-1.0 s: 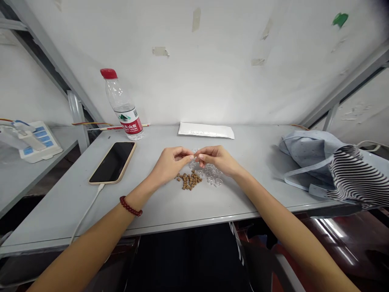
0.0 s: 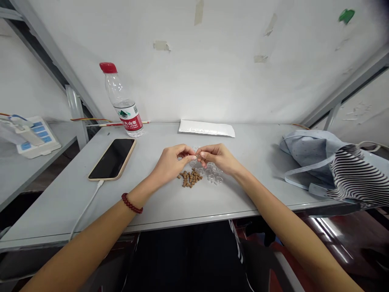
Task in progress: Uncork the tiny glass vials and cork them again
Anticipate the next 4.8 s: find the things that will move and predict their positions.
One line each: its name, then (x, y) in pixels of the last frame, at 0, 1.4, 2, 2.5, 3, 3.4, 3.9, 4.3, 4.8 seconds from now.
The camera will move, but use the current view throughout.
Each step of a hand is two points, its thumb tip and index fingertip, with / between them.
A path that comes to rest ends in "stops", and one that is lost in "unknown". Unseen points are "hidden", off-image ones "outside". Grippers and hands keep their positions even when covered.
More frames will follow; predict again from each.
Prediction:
small cork stopper: (196, 154) (204, 149) stops
tiny glass vial: hidden hidden (215, 159) (201, 155) (201, 160) (212, 148) (215, 148) (212, 152) (212, 152)
small cork stopper: hidden (192, 168) (193, 159) (196, 153) (199, 159) (212, 146) (215, 146) (212, 150) (212, 151)
left hand: (195, 155)/(195, 157) (192, 168)/(194, 170) (192, 161)/(195, 161) (198, 154)/(196, 155) (198, 159)/(203, 161) (178, 149)/(180, 148) (184, 171)/(189, 170) (185, 172)/(187, 176) (186, 173)/(185, 177)
right hand: (199, 153)/(196, 159) (216, 154)/(215, 153) (218, 162)/(215, 162) (205, 159)/(202, 159) (202, 161)/(199, 167) (213, 147)/(209, 140) (217, 150)/(213, 148) (216, 154)/(211, 153) (216, 154)/(211, 155)

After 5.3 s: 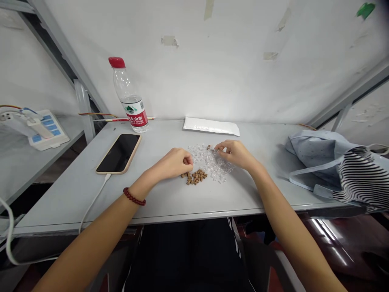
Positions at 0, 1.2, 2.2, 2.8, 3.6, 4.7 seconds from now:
tiny glass vial: hidden (220, 155) (208, 151) (207, 149) (214, 147) (226, 149)
small cork stopper: (191, 166) (199, 159) (206, 151) (204, 149) (214, 146) hidden
left hand: (190, 168)/(192, 172) (199, 161)/(201, 161) (206, 155)/(209, 153) (204, 150)/(205, 148) (201, 160)/(205, 159) (201, 172)/(199, 176)
right hand: (220, 153)/(214, 152) (223, 159)/(221, 157) (206, 147)/(205, 151) (206, 149)/(204, 157) (214, 147)/(216, 153) (230, 150)/(227, 152)

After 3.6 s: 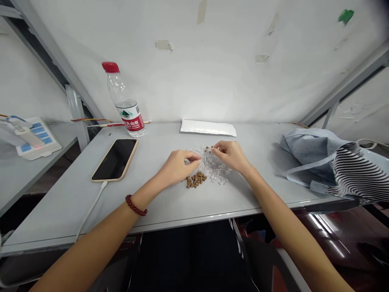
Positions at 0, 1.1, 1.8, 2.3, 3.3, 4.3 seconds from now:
tiny glass vial: (212, 149) (223, 150) hidden hidden hidden hidden
tiny glass vial: hidden hidden hidden (223, 163) (213, 152) (204, 154)
small cork stopper: hidden hidden (197, 167) (199, 163) (202, 160) (202, 152)
left hand: (199, 162)/(203, 161) (200, 175)/(198, 179) (197, 168)/(195, 171) (199, 164)/(201, 167) (202, 162)/(202, 165) (203, 153)/(203, 155)
right hand: (212, 149)/(214, 154) (227, 151)/(225, 153) (230, 164)/(227, 162) (226, 165)/(221, 162) (222, 152)/(213, 152) (206, 155)/(204, 164)

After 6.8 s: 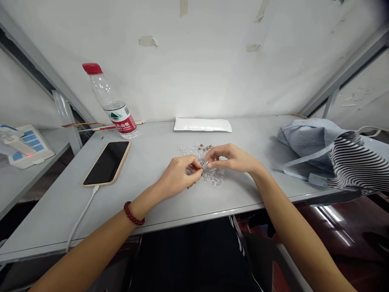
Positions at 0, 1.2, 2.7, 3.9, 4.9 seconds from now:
tiny glass vial: (205, 164) (207, 165) (214, 150) hidden hidden
small cork stopper: (201, 169) (206, 169) (213, 149) hidden hidden
left hand: (202, 171)/(202, 173) (205, 168)/(205, 175) (199, 176)/(196, 180) (199, 162)/(202, 162) (203, 166)/(199, 169)
right hand: (210, 167)/(208, 165) (208, 167)/(206, 172) (215, 152)/(215, 154) (203, 154)/(199, 155) (203, 163)/(206, 174)

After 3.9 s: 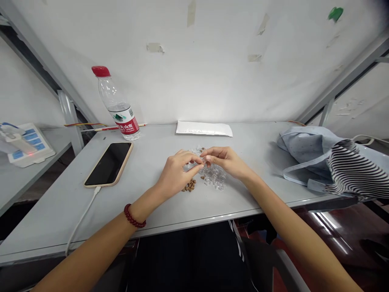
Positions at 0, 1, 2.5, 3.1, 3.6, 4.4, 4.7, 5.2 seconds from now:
tiny glass vial: hidden hidden (210, 163) (207, 162) (207, 151) (206, 166) (206, 171) (208, 156)
small cork stopper: hidden hidden (201, 162) (198, 164) (200, 162) (205, 169) (206, 174) (207, 155)
left hand: (201, 165)/(204, 165) (205, 170)/(201, 172) (202, 164)/(203, 164) (203, 166)/(199, 165) (203, 165)/(202, 162) (207, 169)/(203, 168) (211, 175)/(201, 178) (196, 172)/(195, 174)
right hand: (205, 158)/(201, 158) (205, 166)/(208, 178) (210, 164)/(211, 164) (211, 167)/(206, 163) (213, 153)/(206, 152) (208, 165)/(202, 167) (208, 171)/(203, 175) (213, 157)/(208, 158)

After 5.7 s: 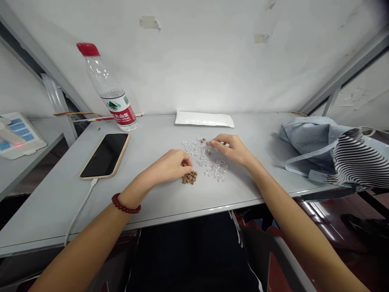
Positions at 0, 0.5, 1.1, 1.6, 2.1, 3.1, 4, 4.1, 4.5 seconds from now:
tiny glass vial: hidden hidden (203, 148) (203, 146) (202, 153) (201, 153) stops
small cork stopper: hidden hidden (195, 165) (192, 149) (199, 152) stops
left hand: (192, 169)/(193, 174) (191, 169)/(192, 172) (192, 168)/(195, 170) (193, 152)/(194, 139) (200, 154)/(198, 147) (199, 154)/(202, 153) (196, 153)/(203, 156) (195, 153)/(203, 157) (187, 157)/(200, 155)
right hand: (212, 142)/(210, 149) (211, 148)/(205, 147) (205, 150)/(204, 148) (205, 149)/(201, 146) (202, 158)/(202, 159) (203, 158)/(200, 159) (198, 158)/(198, 160) stops

